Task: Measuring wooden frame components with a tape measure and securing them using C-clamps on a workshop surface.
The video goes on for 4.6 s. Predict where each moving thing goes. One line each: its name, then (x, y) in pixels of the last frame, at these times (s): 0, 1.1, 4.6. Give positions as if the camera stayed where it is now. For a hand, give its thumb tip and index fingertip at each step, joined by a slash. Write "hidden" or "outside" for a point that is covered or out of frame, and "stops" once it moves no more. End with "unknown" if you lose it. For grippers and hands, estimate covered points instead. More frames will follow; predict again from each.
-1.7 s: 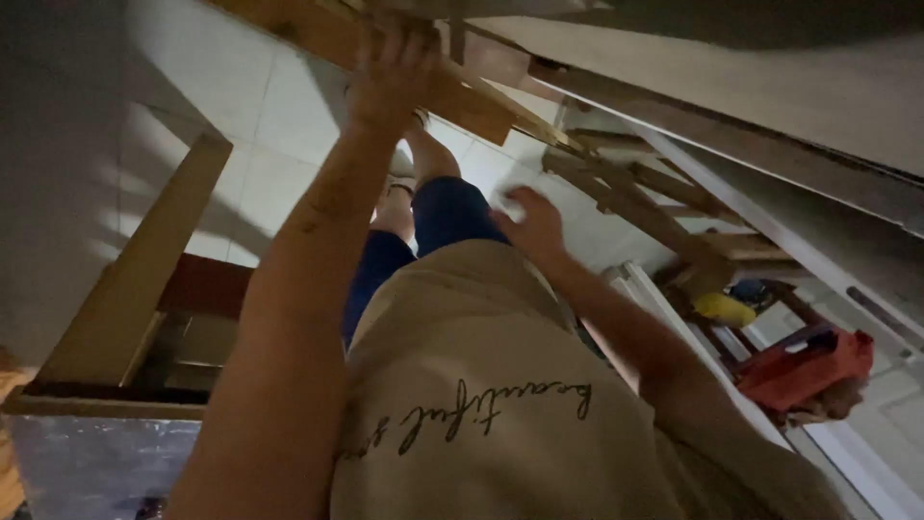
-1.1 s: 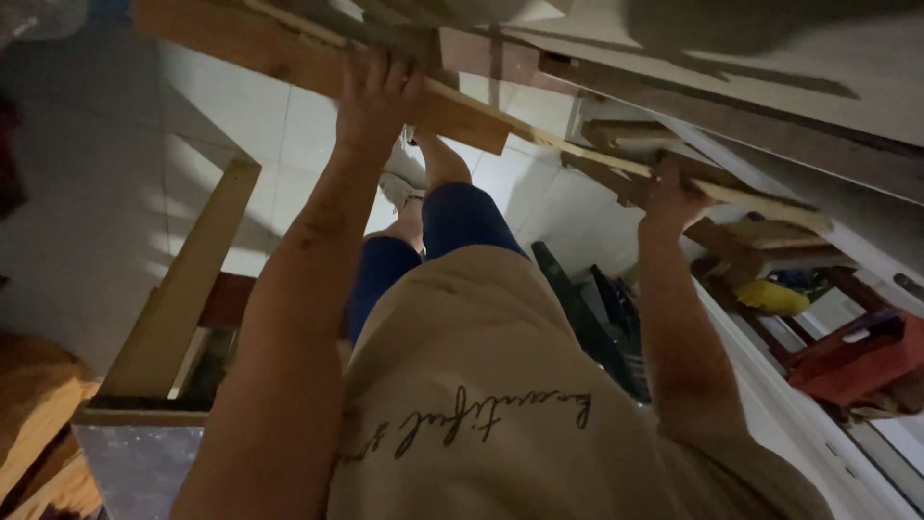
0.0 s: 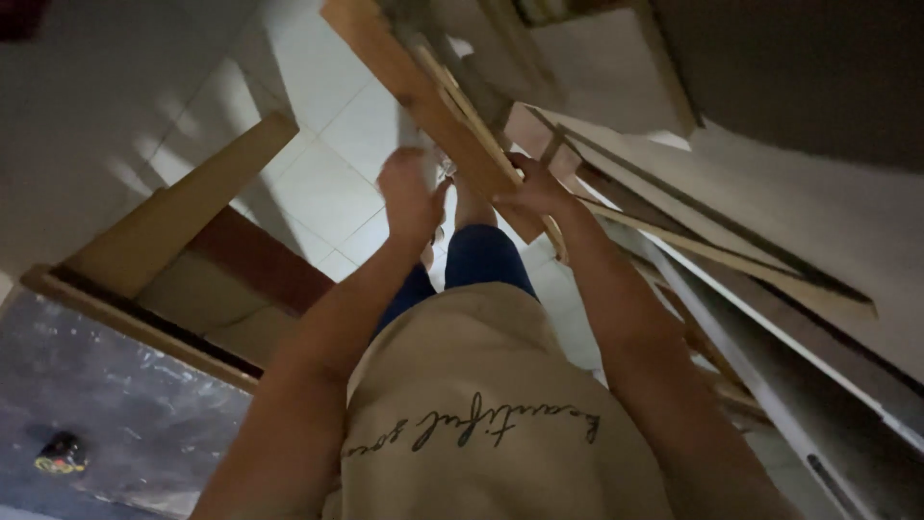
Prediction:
wooden frame with three taped slats: (440, 123) (260, 213) outside
wooden frame with two crossbars: (686, 243) (408, 150) outside
left hand: (446, 179)/(423, 151) (231, 270)/(217, 244) outside
right hand: (487, 210)/(504, 161) (378, 220)/(387, 200) outside

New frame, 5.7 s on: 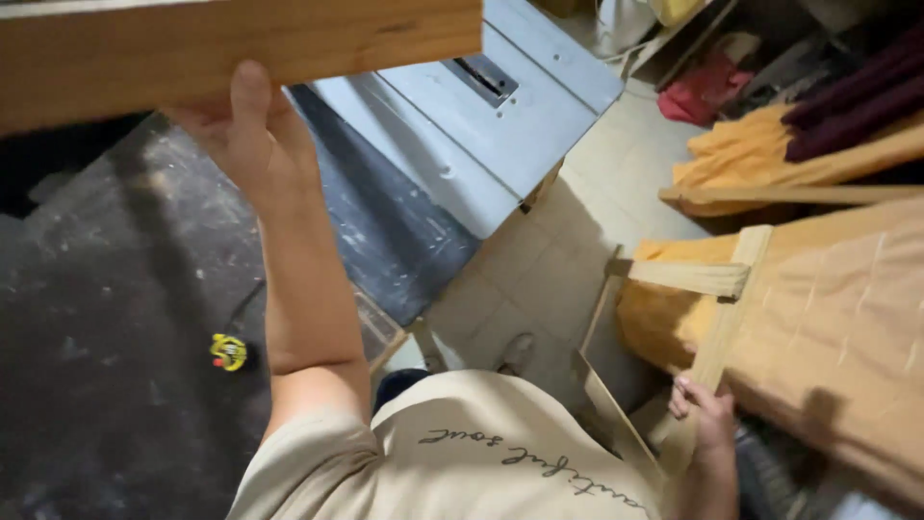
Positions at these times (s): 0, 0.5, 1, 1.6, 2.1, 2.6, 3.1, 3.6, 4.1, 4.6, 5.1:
wooden frame with three taped slats: (245, 51) (336, 169) (359, 156) (350, 144) (350, 144) (350, 144) (350, 144) (350, 144) (350, 144) (356, 141) (351, 148)
wooden frame with two crossbars: (671, 347) (733, 244) (720, 195) (824, 75) outside (500, 457) outside outside (65, 474) (87, 358) (242, 352)
left hand: (248, 70)/(159, 58) (446, 211)/(402, 202) (502, 225)/(482, 227) (528, 211)/(539, 222) (609, 170)/(615, 142) (448, 489)/(374, 475) outside outside outside (136, 465)/(93, 499) (368, 283)/(350, 306)
right hand: (681, 380)/(688, 348) (733, 264)/(727, 238) (737, 204)/(728, 189) (810, 114)/(804, 88) (805, 77)/(777, 55) (499, 327)/(460, 360) outside outside (371, 381)/(357, 367) (508, 189)/(512, 170) (510, 157)/(523, 134)

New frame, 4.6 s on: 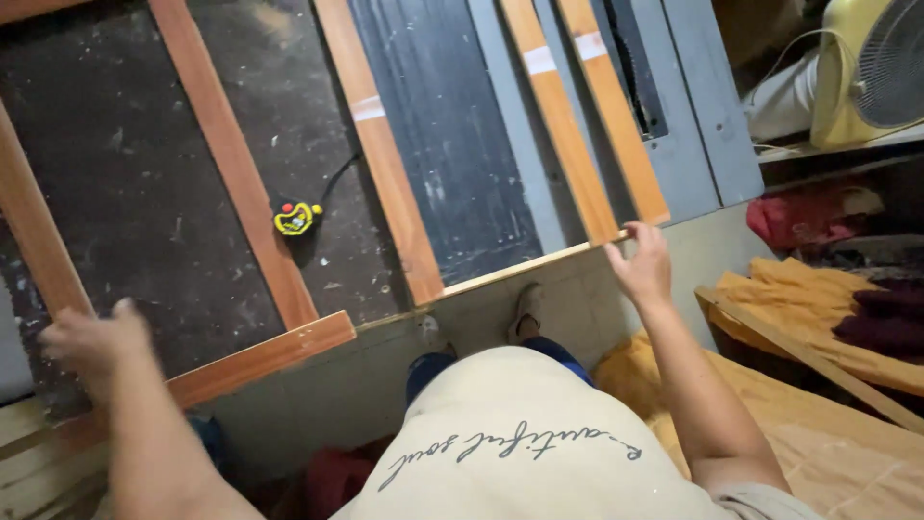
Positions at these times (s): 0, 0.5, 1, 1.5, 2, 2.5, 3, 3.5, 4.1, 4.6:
wooden frame with three taped slats: (484, 101) (473, 100) (482, 104) (513, 179) (511, 191) (512, 170) (534, 163) (510, 169) (522, 161) (528, 173)
wooden frame with two crossbars: (137, 195) (232, 296) stops
left hand: (122, 303)/(68, 315) (422, 248)/(391, 258) (434, 239)/(410, 251) (434, 257)/(414, 267) (415, 260)/(407, 265) (422, 257)/(413, 264) (446, 254)/(435, 260) (427, 273)/(415, 280) (473, 319)/(444, 276) (441, 322)/(430, 276)
right hand: (610, 244)/(624, 228) (620, 206)/(644, 191) (629, 200)/(652, 185) (632, 211)/(658, 197) (635, 204)/(659, 192) (638, 204)/(663, 193) (657, 197)/(682, 187) (633, 212)/(659, 199) (636, 253)/(667, 205) (636, 253)/(664, 211)

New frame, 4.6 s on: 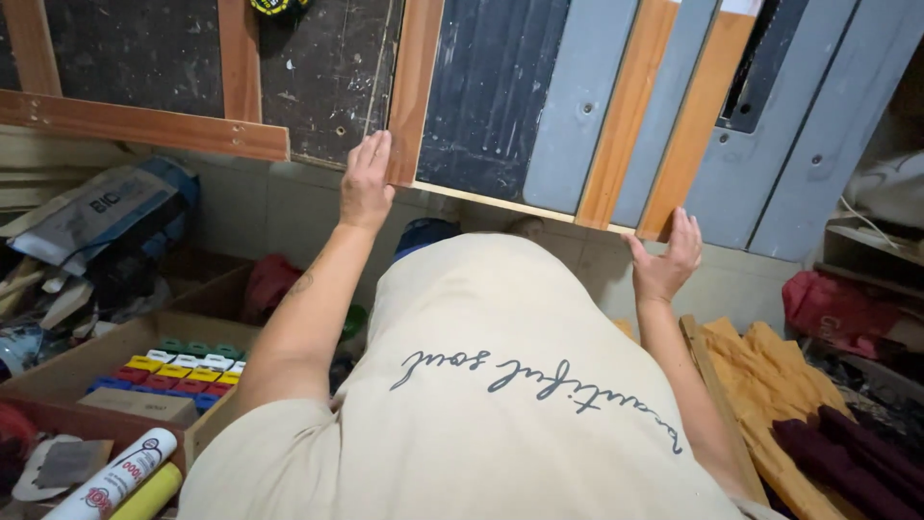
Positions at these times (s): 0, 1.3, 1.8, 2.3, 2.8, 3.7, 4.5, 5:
wooden frame with three taped slats: (563, 79) (541, 4) outside stops
yellow and black tape measure: (274, 6) (274, 6) (274, 6) hidden hidden hidden hidden outside
left hand: (384, 190)/(388, 133) (401, 192)/(393, 126) (605, 188)/(627, 179) (838, 325)/(795, 312) (859, 293)/(847, 287) (532, 213)/(525, 217) (363, 3)/outside outside
right hand: (618, 235)/(676, 207) (651, 239)/(686, 226) (689, 286)/(687, 285) (762, 374)/(757, 373) (854, 352)/(847, 348) unknown

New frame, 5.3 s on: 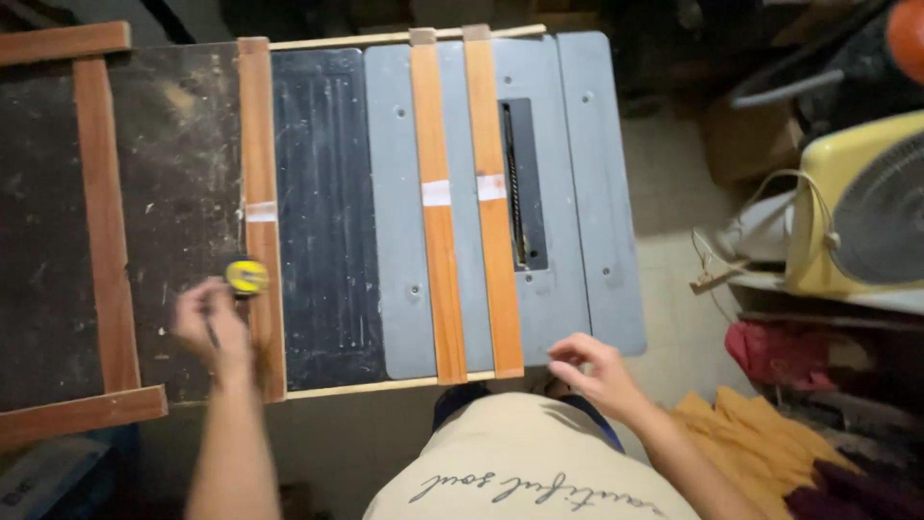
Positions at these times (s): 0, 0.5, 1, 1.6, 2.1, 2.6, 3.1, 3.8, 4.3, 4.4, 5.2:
yellow and black tape measure: (245, 276) (689, 385) outside outside outside outside outside outside outside outside outside
left hand: (224, 290)/(222, 289) (620, 376)/(616, 373) (893, 433)/(880, 421) outside outside/(921, 196) (870, 40)/(856, 40) outside outside outside outside outside
right hand: (554, 366)/(550, 357) (650, 418)/(645, 337) outside/(890, 398) outside outside outside outside outside outside outside outside

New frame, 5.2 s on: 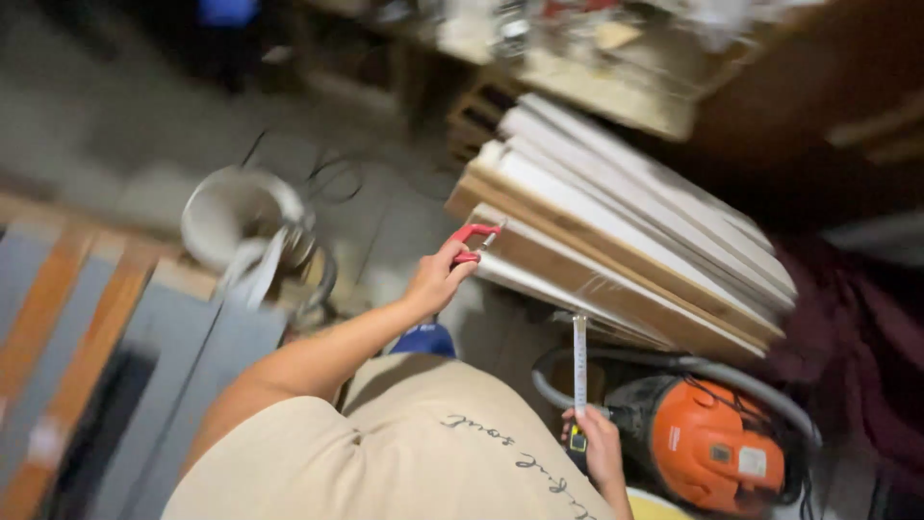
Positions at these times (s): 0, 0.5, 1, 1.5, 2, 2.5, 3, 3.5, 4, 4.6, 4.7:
wooden frame with three taped slats: (51, 339) (51, 339) (51, 339) (51, 339) (51, 339) (51, 339) outside outside outside outside outside
yellow and black tape measure: (577, 439) (480, 518) outside outside outside outside outside outside outside outside outside
red C-clamp: (475, 241) (215, 519) outside outside stops
left hand: (473, 265)/(472, 259) outside outside outside outside outside outside outside outside outside outside
right hand: (577, 413)/(565, 415) (462, 500)/(461, 510) outside outside outside outside outside outside outside outside outside

